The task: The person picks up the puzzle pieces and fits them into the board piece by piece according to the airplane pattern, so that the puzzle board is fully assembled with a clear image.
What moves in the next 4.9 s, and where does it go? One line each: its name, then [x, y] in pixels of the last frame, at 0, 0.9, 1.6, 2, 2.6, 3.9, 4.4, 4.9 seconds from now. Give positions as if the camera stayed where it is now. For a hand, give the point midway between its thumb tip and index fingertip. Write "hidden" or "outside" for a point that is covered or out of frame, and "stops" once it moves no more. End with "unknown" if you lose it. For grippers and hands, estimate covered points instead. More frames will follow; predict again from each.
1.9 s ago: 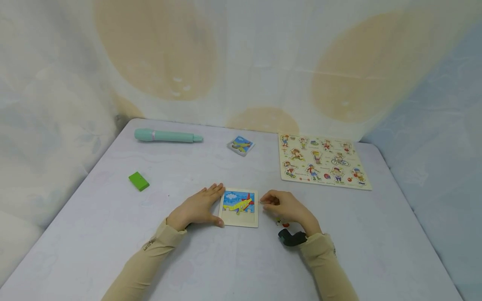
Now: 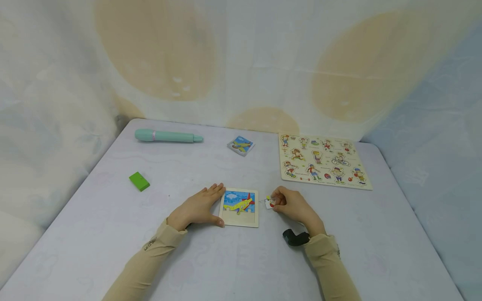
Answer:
white puzzle piece with red airplane nose: [270, 203] [268, 201] [249, 208] [240, 212] [230, 216] stops
right hand: [274, 205] [271, 203] [253, 210] [244, 213] [232, 214] [259, 202] [287, 199] [294, 209]

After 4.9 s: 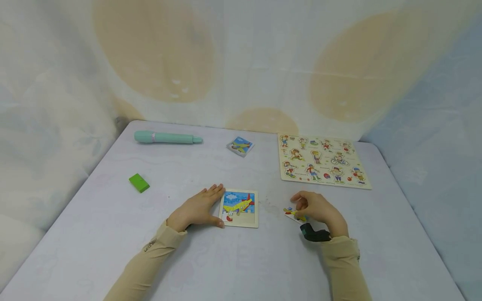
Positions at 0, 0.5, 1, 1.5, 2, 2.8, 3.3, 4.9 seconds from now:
yellow airplane body puzzle piece: [291, 213] [292, 207] [287, 198] [273, 199] [258, 204] [243, 214] [240, 216] [239, 217]
right hand: [294, 209] [292, 208] [288, 201] [277, 198] [264, 200] [251, 211] [248, 211] [262, 204]

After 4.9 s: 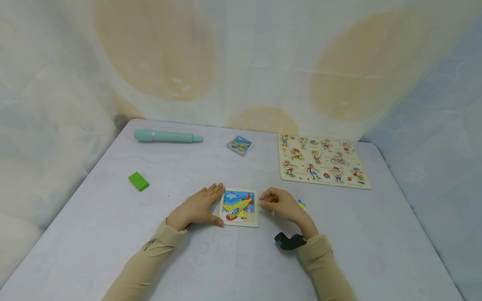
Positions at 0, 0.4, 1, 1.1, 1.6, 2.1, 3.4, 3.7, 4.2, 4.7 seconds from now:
blue and yellow wingtip puzzle piece: [301, 204] [301, 204] [301, 204] [301, 204] [300, 205] [299, 197] [263, 201] [255, 206] [249, 215] [249, 216]
right hand: [262, 203] [283, 198] [299, 203] [299, 204] [299, 206] [298, 197] [267, 196] [258, 202] [251, 214] [251, 213]

